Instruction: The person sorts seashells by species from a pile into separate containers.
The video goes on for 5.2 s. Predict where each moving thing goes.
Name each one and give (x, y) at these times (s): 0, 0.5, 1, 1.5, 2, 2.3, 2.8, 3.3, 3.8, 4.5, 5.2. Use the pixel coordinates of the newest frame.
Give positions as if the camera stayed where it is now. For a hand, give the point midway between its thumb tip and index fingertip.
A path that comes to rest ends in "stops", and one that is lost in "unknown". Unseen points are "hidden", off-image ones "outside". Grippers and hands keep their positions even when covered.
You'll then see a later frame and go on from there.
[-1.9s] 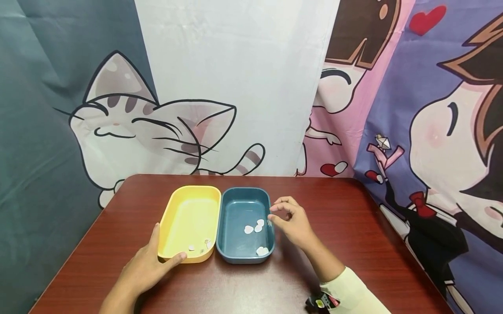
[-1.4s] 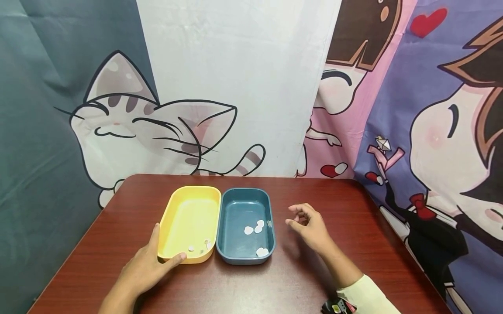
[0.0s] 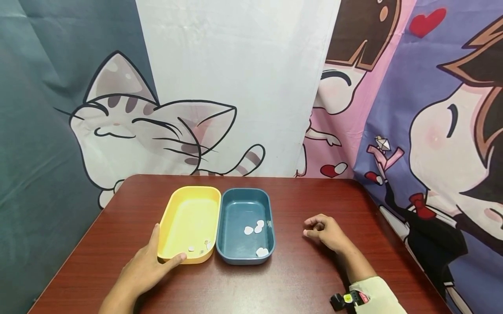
small white seashell: (305, 231) (305, 233) (305, 232) (306, 232) (306, 230) (306, 228) (304, 225) (300, 219) (293, 210) (269, 208) (245, 211)
right hand: (304, 231) (305, 235) (305, 235) (305, 235) (306, 232) (306, 231) (303, 228) (300, 221) (292, 212) (268, 211) (242, 214)

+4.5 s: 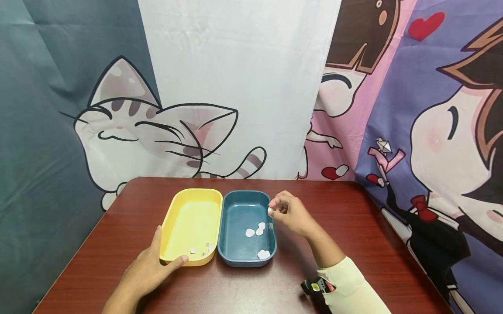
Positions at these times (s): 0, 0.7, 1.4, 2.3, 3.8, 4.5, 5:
small white seashell: (270, 210) (246, 213) (227, 240) (227, 240) (226, 241) (222, 225) (213, 230)
right hand: (269, 213) (244, 215) (237, 224) (228, 239) (230, 244) (223, 230) (211, 231)

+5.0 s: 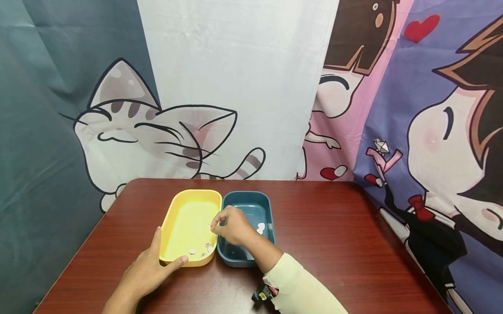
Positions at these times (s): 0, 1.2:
right hand: (211, 231) (229, 229)

